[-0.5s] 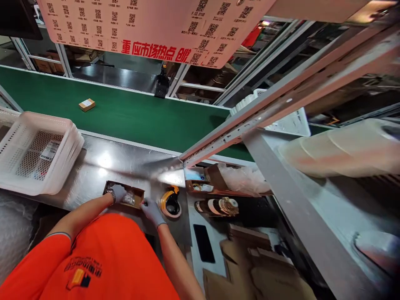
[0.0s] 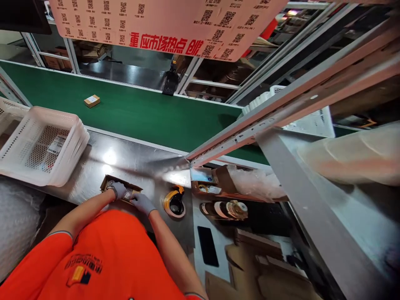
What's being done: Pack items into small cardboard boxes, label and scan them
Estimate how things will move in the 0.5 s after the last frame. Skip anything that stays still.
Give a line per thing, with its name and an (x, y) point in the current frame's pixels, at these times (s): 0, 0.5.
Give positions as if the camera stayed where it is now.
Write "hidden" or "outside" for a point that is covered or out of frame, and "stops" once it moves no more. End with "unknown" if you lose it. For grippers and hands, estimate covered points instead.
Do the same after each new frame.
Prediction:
item in clear plastic wrap: (127, 194) (115, 192)

